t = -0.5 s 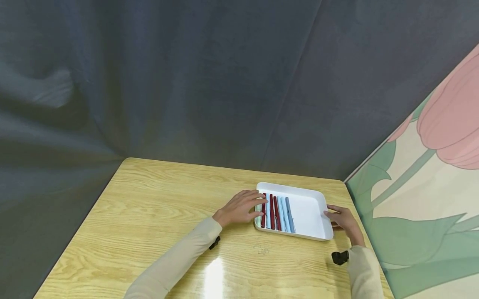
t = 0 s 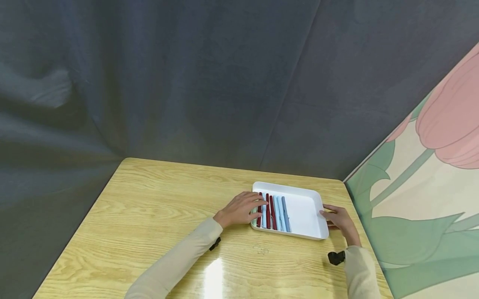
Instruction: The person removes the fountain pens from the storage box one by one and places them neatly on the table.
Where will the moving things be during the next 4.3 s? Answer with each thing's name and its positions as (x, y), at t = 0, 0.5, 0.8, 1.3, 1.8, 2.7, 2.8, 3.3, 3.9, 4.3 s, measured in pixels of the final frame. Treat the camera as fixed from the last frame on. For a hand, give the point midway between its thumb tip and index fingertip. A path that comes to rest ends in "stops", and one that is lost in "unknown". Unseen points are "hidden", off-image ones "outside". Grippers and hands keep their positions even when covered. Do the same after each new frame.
white plastic tray: (289, 211) (286, 211) (283, 211) (282, 211) (279, 211) stops
dark red fountain pen: (259, 210) (259, 210) (259, 210) (259, 210) (252, 211) (255, 204) (254, 202) (249, 195) (244, 193) (240, 192)
left hand: (270, 209) (269, 209) (266, 208) (264, 210) (262, 207) (261, 202) (261, 200) (257, 192) (253, 190) (249, 189)
right hand: (328, 208) (324, 208) (322, 208) (321, 209) stops

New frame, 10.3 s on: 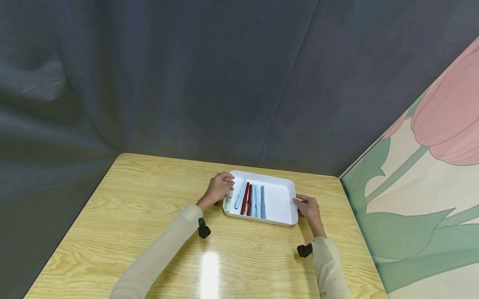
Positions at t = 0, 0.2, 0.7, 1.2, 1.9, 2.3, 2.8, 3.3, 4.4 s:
light blue fountain pen: (240, 194) (240, 194) (240, 194) (237, 194) (239, 194) (239, 190) (239, 188) (235, 185) (214, 184)
left hand: (239, 181) (241, 182) (246, 187) (247, 189) (243, 197) (245, 192) (246, 190) (242, 186) (220, 183)

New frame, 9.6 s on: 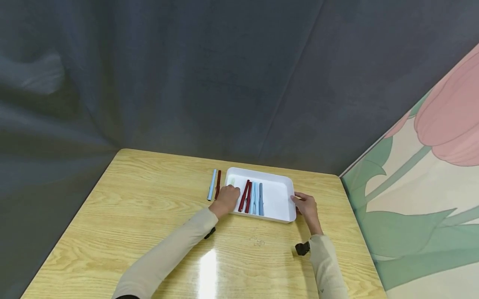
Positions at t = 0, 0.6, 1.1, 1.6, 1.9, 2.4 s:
pale green fountain pen: (230, 192) (237, 193) (236, 188) (230, 185) (222, 182) (211, 183)
left hand: (239, 199) (243, 191) (243, 189) (237, 185) (228, 181) (217, 182)

